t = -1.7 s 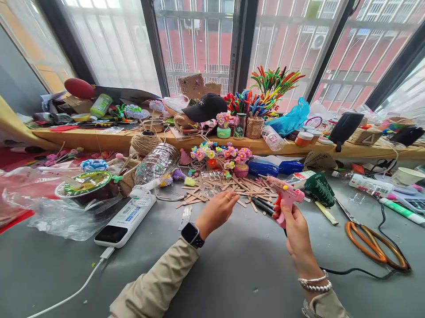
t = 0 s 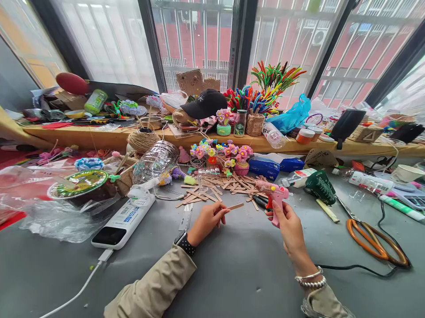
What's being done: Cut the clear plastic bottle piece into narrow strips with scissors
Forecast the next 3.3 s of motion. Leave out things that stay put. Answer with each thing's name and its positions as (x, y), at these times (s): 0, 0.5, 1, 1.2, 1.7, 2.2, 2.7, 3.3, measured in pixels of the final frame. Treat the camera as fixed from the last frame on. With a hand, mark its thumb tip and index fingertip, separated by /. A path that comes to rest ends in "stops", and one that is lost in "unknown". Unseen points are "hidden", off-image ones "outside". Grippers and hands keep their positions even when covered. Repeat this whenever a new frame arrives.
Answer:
pink hot glue gun: (276, 195) (275, 198) (273, 198) (271, 198) (271, 200) (266, 204) (258, 207) (257, 208)
wooden craft stick: (234, 208) (235, 217) stops
left hand: (229, 208)/(229, 214) (232, 210)/(231, 214) (231, 218)/(232, 218) (232, 218)/(229, 217) (229, 217)/(230, 218) (230, 219)/(228, 218) (220, 201)/(222, 209) (220, 204)/(223, 212)
right hand: (273, 201)/(271, 204) (261, 208)/(271, 207) (262, 208)/(270, 206) (262, 209)/(270, 205) (268, 212)/(274, 209) (265, 214)/(271, 210) (260, 215)/(263, 211) (262, 217)/(261, 211)

